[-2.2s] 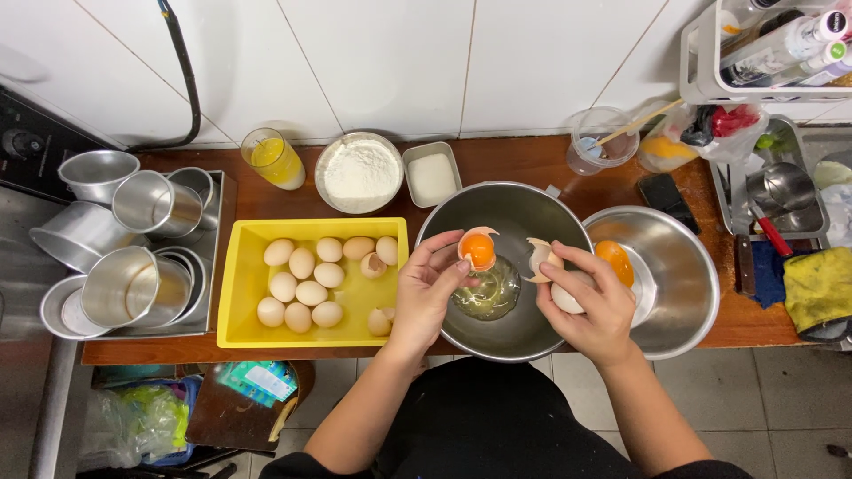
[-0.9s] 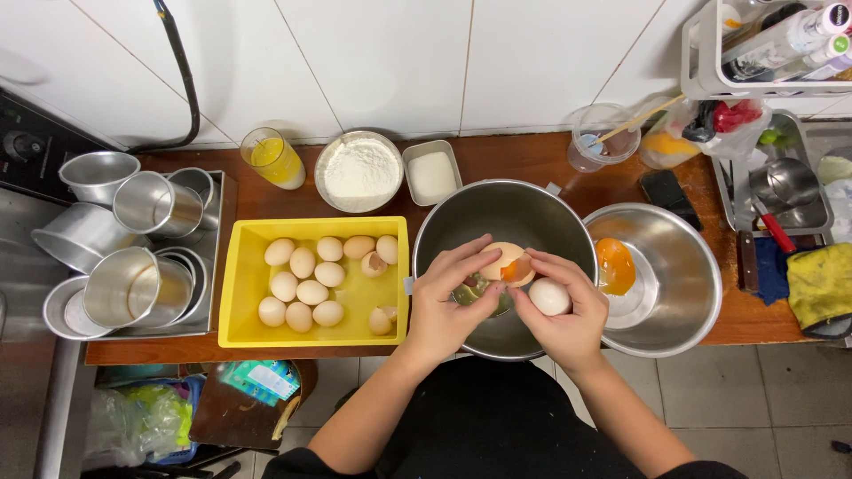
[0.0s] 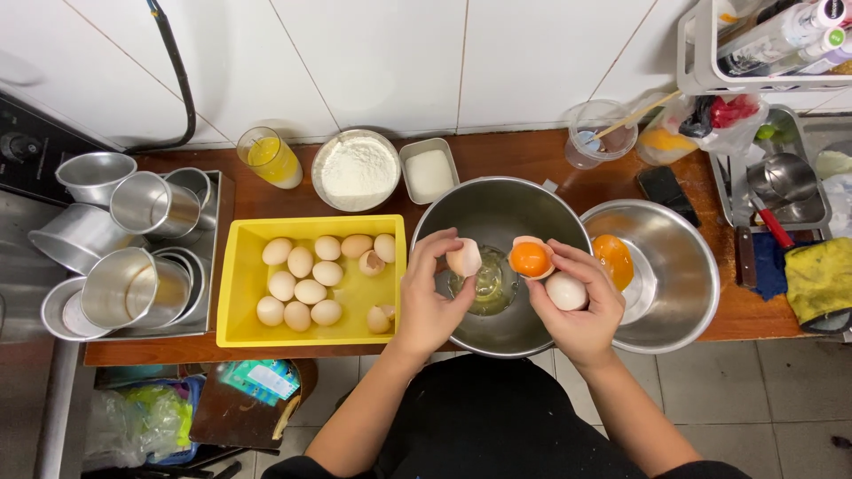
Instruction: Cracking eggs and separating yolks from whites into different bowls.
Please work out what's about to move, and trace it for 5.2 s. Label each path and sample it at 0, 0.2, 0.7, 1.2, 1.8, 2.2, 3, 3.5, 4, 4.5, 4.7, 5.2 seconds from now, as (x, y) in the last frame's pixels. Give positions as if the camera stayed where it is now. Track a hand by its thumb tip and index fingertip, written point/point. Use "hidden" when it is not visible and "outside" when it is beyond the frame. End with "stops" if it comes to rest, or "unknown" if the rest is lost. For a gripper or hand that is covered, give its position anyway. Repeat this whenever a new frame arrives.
brown eggshell half: (463, 257) (470, 260) (486, 268) (487, 268) (486, 267) (479, 269) (490, 267) (492, 263) (466, 259) (529, 270) (513, 270) (487, 270)
brown eggshell half: (531, 258) (532, 257) (526, 257) (522, 259) (531, 256) (540, 250) (518, 269) (525, 267) (545, 257) (704, 240) (725, 249) (682, 284)
white egg: (566, 290) (567, 289) (561, 290) (557, 294) (562, 293) (559, 282) (553, 295) (561, 293) (581, 288) (709, 287) (734, 293) (661, 291)
left hand: (469, 275)/(459, 241) (480, 279)/(461, 246) (501, 292)/(481, 245) (501, 291)/(484, 244) (497, 291)/(481, 245) (486, 292)/(479, 244) (493, 292)/(484, 246) (499, 292)/(491, 247) (476, 281)/(462, 239) (518, 288)/(523, 247) (502, 288)/(506, 250) (477, 289)/(479, 246)
right hand: (529, 281)/(553, 258) (530, 280)/(553, 257) (526, 278)/(546, 257) (523, 281)/(539, 260) (539, 277)/(541, 264) (549, 270)/(537, 254) (517, 288)/(531, 261) (526, 292)/(544, 261) (548, 283)/(569, 254) (698, 266)/(730, 248) (714, 271)/(747, 264) (678, 279)/(680, 267)

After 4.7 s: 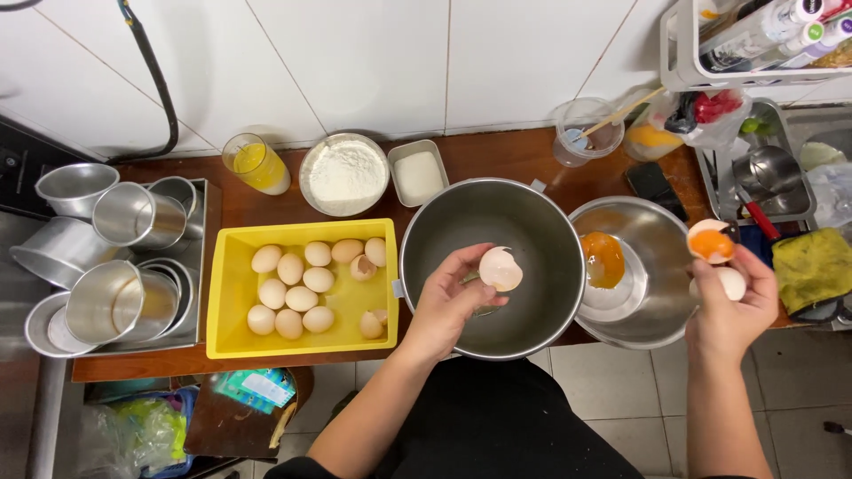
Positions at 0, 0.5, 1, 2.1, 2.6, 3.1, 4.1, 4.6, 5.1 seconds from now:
brown eggshell half: (501, 269) (475, 269) (471, 275) (339, 297) stops
brown eggshell half: (711, 241) (671, 277) (520, 258) hidden hidden hidden hidden hidden hidden
white egg: (722, 285) (648, 285) (564, 285) (520, 292) (518, 277) (510, 279) (531, 278) (531, 278) (546, 271)
pale cream egg: (377, 251) (377, 251) (377, 251) (377, 244) (369, 250) (478, 265) (488, 271) (487, 272) (490, 265)
left hand: (491, 287)/(494, 249) (466, 288)/(468, 245) (475, 304)/(457, 252) (382, 253)/(386, 238) (365, 266)/(353, 231) (467, 273)/(468, 247) (490, 288)/(482, 256) (487, 288)/(479, 257) (468, 267)/(469, 249)
right hand: (701, 263)/(733, 255) (667, 272)/(669, 260) (528, 285)/(544, 251) (539, 284)/(507, 269) (521, 293)/(520, 251) (492, 296)/(518, 256) (502, 283)/(500, 259) (502, 282)/(499, 260) (516, 274)/(512, 251)

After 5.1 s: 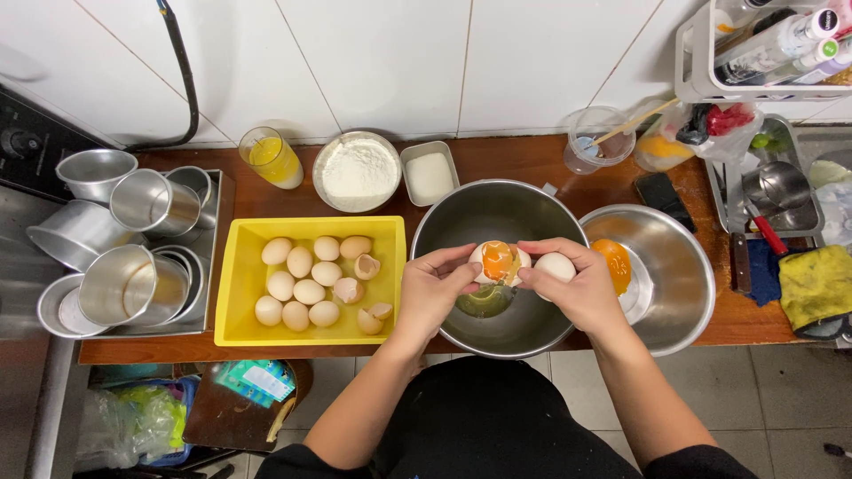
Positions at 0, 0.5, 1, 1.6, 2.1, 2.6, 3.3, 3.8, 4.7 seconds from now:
white egg: (554, 270) (593, 265) (582, 274) (575, 276) (565, 276) (559, 279) (544, 275) (542, 275) (563, 275)
pale cream egg: (498, 262) (478, 241) (473, 237) (475, 236) (478, 237) (479, 237) (485, 240) (492, 243) (465, 248)
left hand: (476, 264)/(478, 247) (462, 252)/(461, 231) (463, 252)/(456, 226) (469, 254)/(458, 225) (474, 258)/(463, 228) (475, 258)/(464, 228) (483, 262)/(470, 230) (490, 266)/(479, 236) (469, 268)/(463, 233)
right hand: (524, 273)/(521, 250) (570, 252)/(572, 226) (569, 269)/(564, 227) (546, 279)/(549, 233) (531, 283)/(535, 238) (533, 280)/(535, 240) (511, 276)/(522, 238) (507, 276)/(521, 238) (524, 276)/(542, 238)

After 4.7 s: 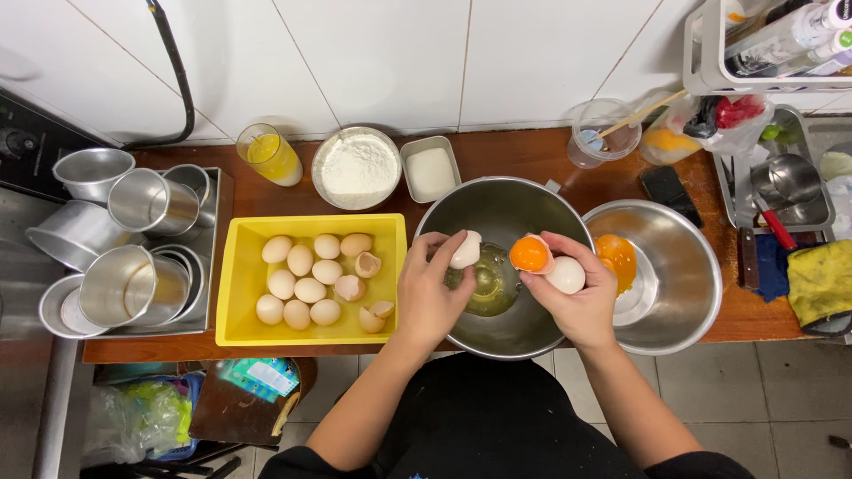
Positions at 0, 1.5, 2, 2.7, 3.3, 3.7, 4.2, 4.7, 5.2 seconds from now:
white egg: (564, 275) (551, 284) (548, 285) (539, 297) (527, 318) (531, 315) (546, 303) (535, 316) (550, 307)
pale cream egg: (465, 249) (481, 269) (478, 267) (472, 260) (473, 259) (472, 258) (472, 256) (478, 257) (481, 255)
left hand: (469, 269)/(462, 234) (474, 259)/(480, 249) (473, 259)/(476, 247) (465, 254)/(468, 240) (462, 251)/(468, 238) (459, 251)/(469, 239) (454, 247)/(466, 236) (463, 252)/(470, 236) (468, 254)/(473, 235)
right hand: (525, 276)/(543, 238) (527, 282)/(524, 248) (517, 288)/(520, 252) (506, 307)/(505, 268) (499, 327)/(492, 290) (499, 337)/(493, 298) (510, 318)/(509, 281) (503, 338)/(496, 297) (518, 324)/(516, 284)

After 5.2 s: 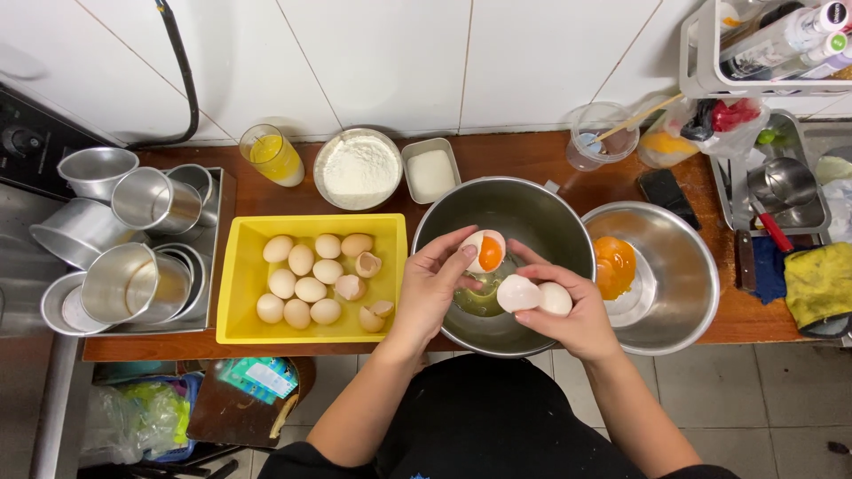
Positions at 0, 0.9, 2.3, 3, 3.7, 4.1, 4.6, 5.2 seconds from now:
white egg: (552, 301) (561, 283) (545, 293) (557, 289) (547, 260) (527, 270) (533, 262) (505, 263)
pale cream egg: (483, 250) (471, 248) (449, 258) (381, 287) stops
tan egg: (357, 245) (357, 245) (357, 245) (361, 243) (447, 245) (491, 264) (476, 291) (468, 283)
left hand: (471, 248)/(476, 230) (482, 270)/(463, 229) (451, 274)/(443, 243) (363, 251)/(364, 235) (423, 239)/(439, 225) (478, 256)/(486, 250) (474, 263)/(485, 265) (504, 284)/(494, 253)
right hand: (520, 318)/(518, 278) (523, 291)/(540, 254) (507, 310)/(520, 255) (586, 276)/(545, 265) (535, 285)/(571, 232) (504, 292)/(529, 257) (530, 278)/(527, 235) (518, 284)/(515, 246)

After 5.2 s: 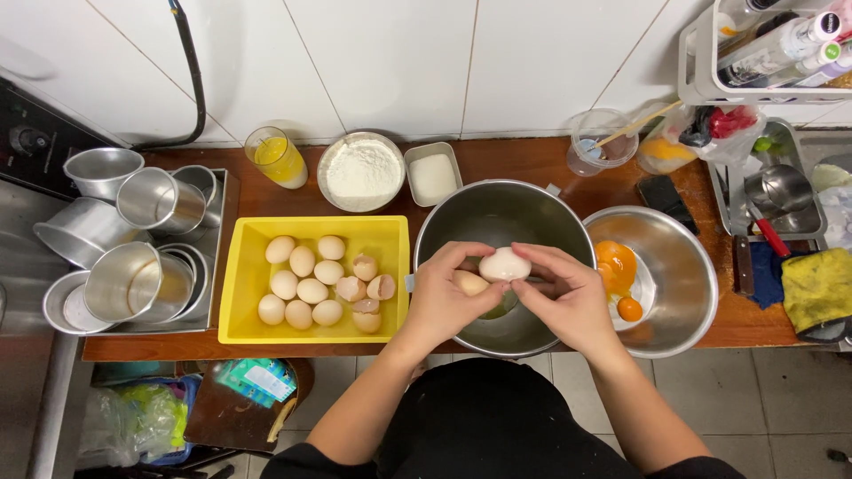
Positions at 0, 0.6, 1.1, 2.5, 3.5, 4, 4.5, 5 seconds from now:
white egg: (505, 265) (502, 265) (500, 265) (484, 243) (490, 245) (499, 250) (470, 234) (475, 243)
tan egg: (469, 282) (473, 282) (469, 281) (459, 281) (457, 274) (463, 275) (457, 273) (452, 270)
left hand: (504, 285)/(493, 255) (505, 280)/(496, 251) (498, 278)/(491, 250) (470, 254)/(468, 230) (484, 260)/(475, 231) (494, 270)/(482, 234) (462, 259)/(471, 224) (471, 262)/(469, 228)
right hand: (517, 286)/(514, 248) (513, 280)/(513, 250) (517, 278)/(515, 252) (567, 271)/(568, 241) (520, 282)/(532, 240) (512, 280)/(522, 239) (524, 278)/(542, 236) (535, 275)/(552, 235)

